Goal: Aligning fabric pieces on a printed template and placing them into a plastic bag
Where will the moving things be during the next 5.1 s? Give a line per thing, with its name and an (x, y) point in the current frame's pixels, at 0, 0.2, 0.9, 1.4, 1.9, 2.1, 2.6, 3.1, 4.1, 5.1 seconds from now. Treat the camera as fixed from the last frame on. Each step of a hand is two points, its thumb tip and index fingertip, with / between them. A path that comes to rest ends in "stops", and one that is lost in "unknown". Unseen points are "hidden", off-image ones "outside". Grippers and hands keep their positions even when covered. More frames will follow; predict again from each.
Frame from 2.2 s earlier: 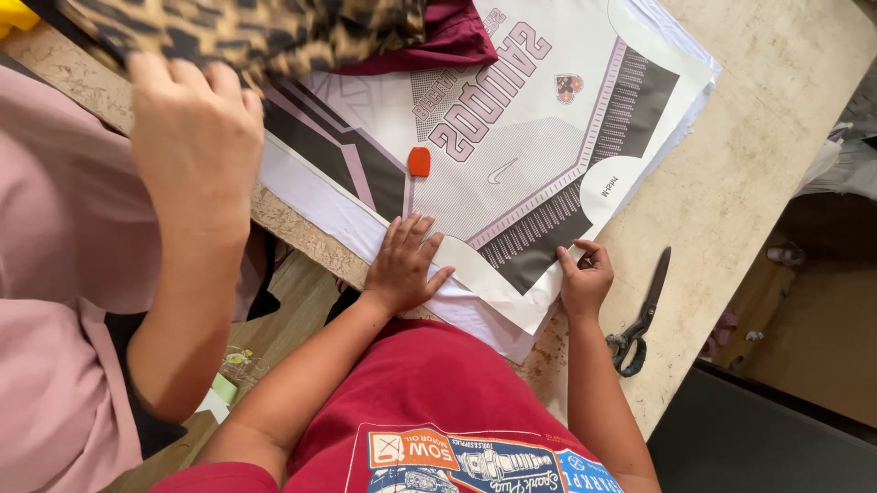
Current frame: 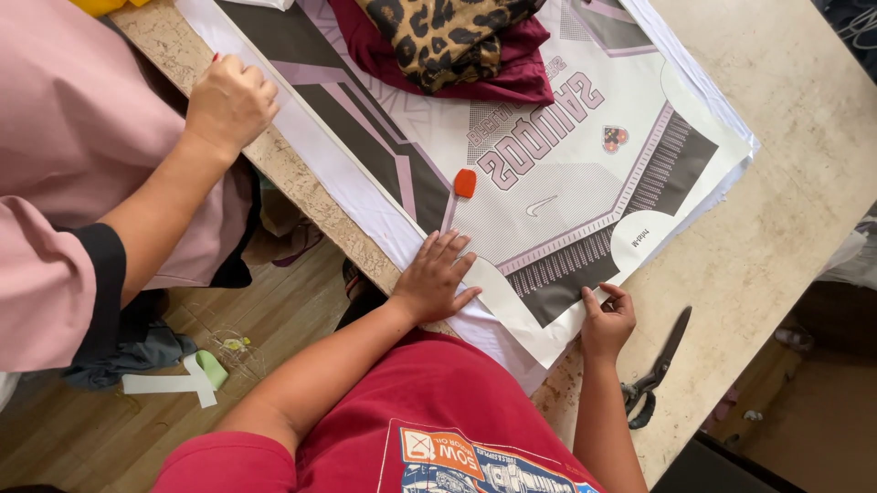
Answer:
orange tailor's chalk: (465, 183) (465, 183) (465, 183) (465, 183) (465, 183) (465, 183) (504, 212) (544, 240) hidden hidden
printed jersey paper template: (493, 144) (493, 144) (493, 144) (493, 144) (493, 144) (493, 144) (493, 144) (493, 144) (506, 140) (511, 156)
left hand: (479, 291)/(473, 257) (480, 291)/(473, 257) (473, 294)/(473, 256) (474, 285)/(473, 254) (473, 283)/(474, 254) (469, 282)/(470, 255) (464, 280)/(467, 254) (464, 275)/(468, 251) (498, 194)/(495, 172) (497, 195)/(491, 172)
right hand: (587, 292)/(602, 288) (590, 289)/(604, 287) (591, 289)/(605, 287) (590, 290)/(604, 288) (593, 288)/(604, 288) (585, 281)/(610, 270) (452, 188)/(449, 170) (544, 244)/(547, 220) (584, 204)/(594, 203) (585, 202)/(595, 202)

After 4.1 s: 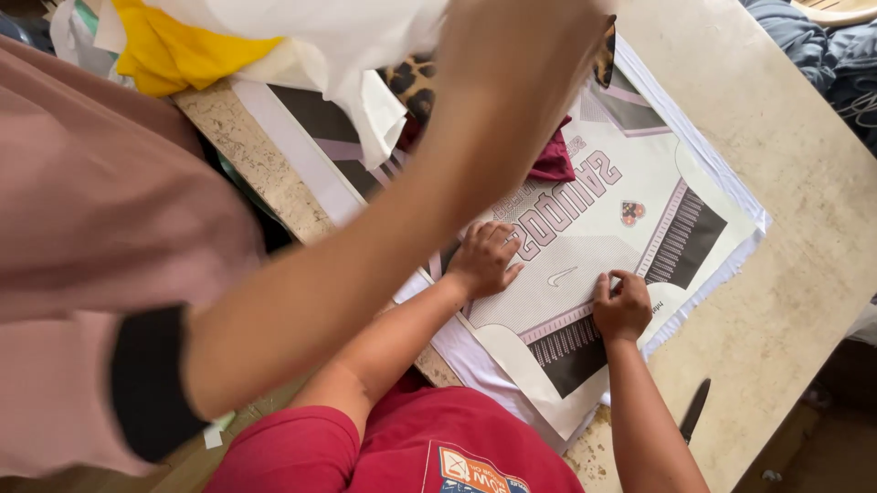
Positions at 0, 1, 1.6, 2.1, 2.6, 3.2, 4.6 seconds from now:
orange tailor's chalk: hidden hidden hidden hidden (495, 251) (463, 280) hidden
printed jersey paper template: (528, 212) (532, 228) (531, 234) (529, 235) (530, 234) (514, 224) (527, 217)
left hand: (520, 266)/(518, 245) (519, 268)/(515, 246) (502, 313)/(498, 285) (486, 329)/(480, 301) stops
right hand: (602, 276)/(612, 275) (603, 274)/(613, 275) (602, 276)/(612, 276) (613, 284)/(604, 264) (481, 260)/(489, 225) (460, 287)/(463, 261) (631, 342)/(651, 345)

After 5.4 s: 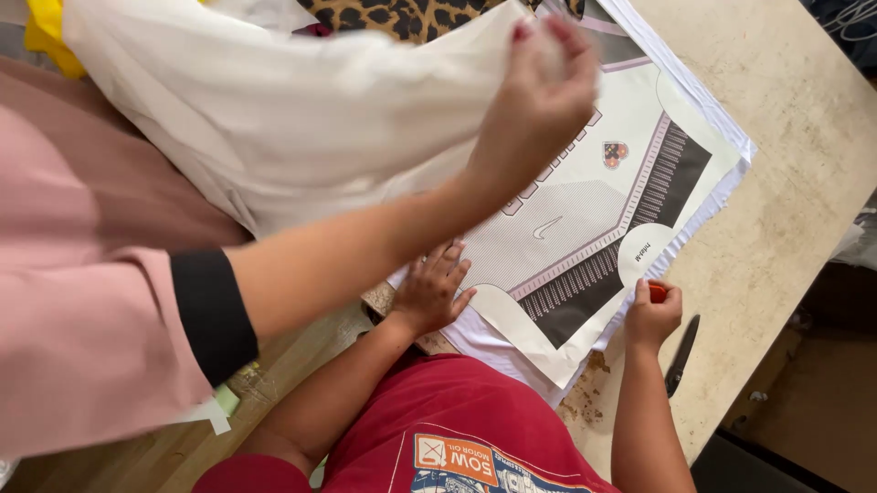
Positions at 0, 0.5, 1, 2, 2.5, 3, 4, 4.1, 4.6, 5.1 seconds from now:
orange tailor's chalk: (656, 292) (638, 285) (637, 286) hidden hidden hidden (634, 284) stops
right hand: (637, 283)/(646, 288) (623, 270)/(634, 289) stops

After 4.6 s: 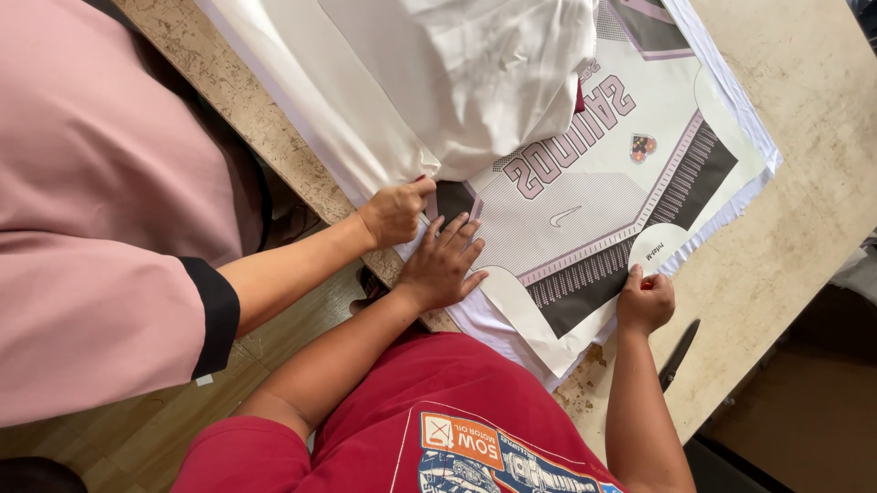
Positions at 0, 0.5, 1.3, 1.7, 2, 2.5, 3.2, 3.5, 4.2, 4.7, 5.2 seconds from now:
orange tailor's chalk: (647, 283) (648, 283) (651, 284) (659, 289) (617, 274) (524, 239) (476, 255) (451, 239) (368, 183) stops
left hand: (487, 274)/(481, 241) (488, 274)/(481, 241) (488, 273)/(481, 242) (489, 273)/(482, 242) (490, 273)/(484, 242) (467, 281)/(465, 268) (464, 260)/(463, 269) (464, 261)/(460, 269) (472, 301)/(475, 283) (490, 291)/(488, 261) (491, 292)/(489, 263)
right hand: (637, 266)/(642, 287) (636, 266)/(642, 287) (637, 267)/(644, 288) (645, 265)/(650, 288) (665, 264)/(671, 275) (518, 236)/(519, 230) (466, 255)/(466, 240) (457, 257)/(459, 221) (587, 260)/(602, 253) (612, 275)/(644, 267) (614, 276)/(645, 269)

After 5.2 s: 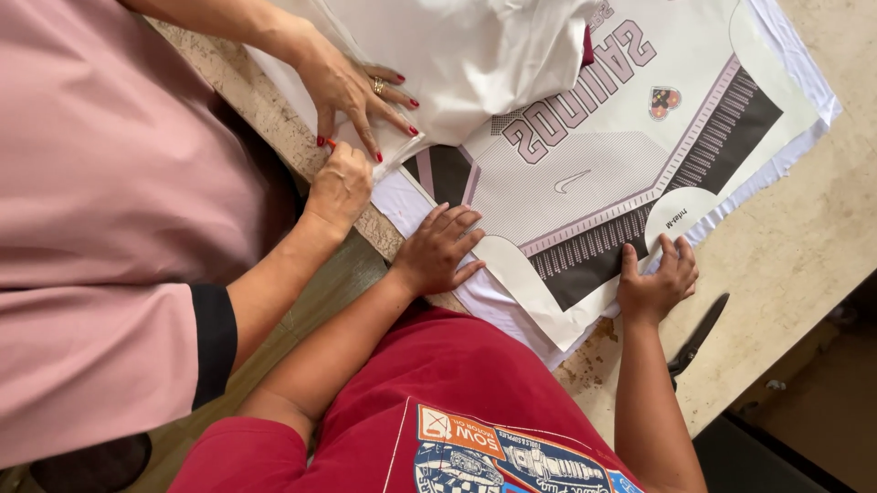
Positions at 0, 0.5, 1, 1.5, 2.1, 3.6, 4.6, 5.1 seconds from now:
left hand: (485, 263)/(483, 233) (492, 271)/(484, 235) (498, 279)/(485, 236) stops

